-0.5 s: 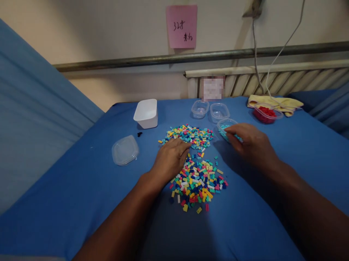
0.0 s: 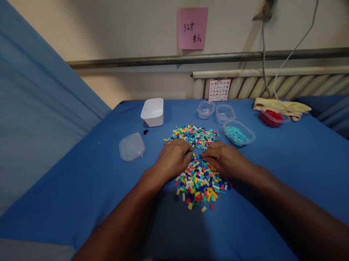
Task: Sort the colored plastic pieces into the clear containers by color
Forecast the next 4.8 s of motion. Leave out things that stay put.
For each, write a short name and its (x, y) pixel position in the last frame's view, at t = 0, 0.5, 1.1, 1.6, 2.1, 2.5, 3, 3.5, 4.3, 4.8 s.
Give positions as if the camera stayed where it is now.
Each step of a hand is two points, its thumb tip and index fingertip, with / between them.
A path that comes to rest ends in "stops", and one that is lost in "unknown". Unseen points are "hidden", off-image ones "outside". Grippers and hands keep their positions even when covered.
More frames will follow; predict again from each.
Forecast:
small turquoise plastic piece: (217, 151) (214, 145) hidden hidden (241, 128) hidden hidden hidden hidden hidden
small turquoise plastic piece: hidden hidden hidden (198, 140) (199, 141) (200, 140) (247, 127) hidden hidden hidden
left hand: (190, 152)/(192, 153) (198, 146)/(200, 146) (194, 147)/(195, 148) (199, 141)/(199, 140) (199, 143)/(198, 141) (202, 143)/(199, 140) (242, 129)/(246, 128) (199, 137)/(203, 138) (190, 147)/(194, 145) (202, 143)/(202, 145)
right hand: (205, 158)/(204, 161) (214, 149)/(213, 150) (217, 148)/(215, 149) (214, 147)/(213, 148) (242, 131)/(239, 130) (229, 142)/(223, 144) (212, 153)/(222, 165) (221, 143)/(217, 148) (213, 155)/(205, 153) (215, 157)/(212, 158)

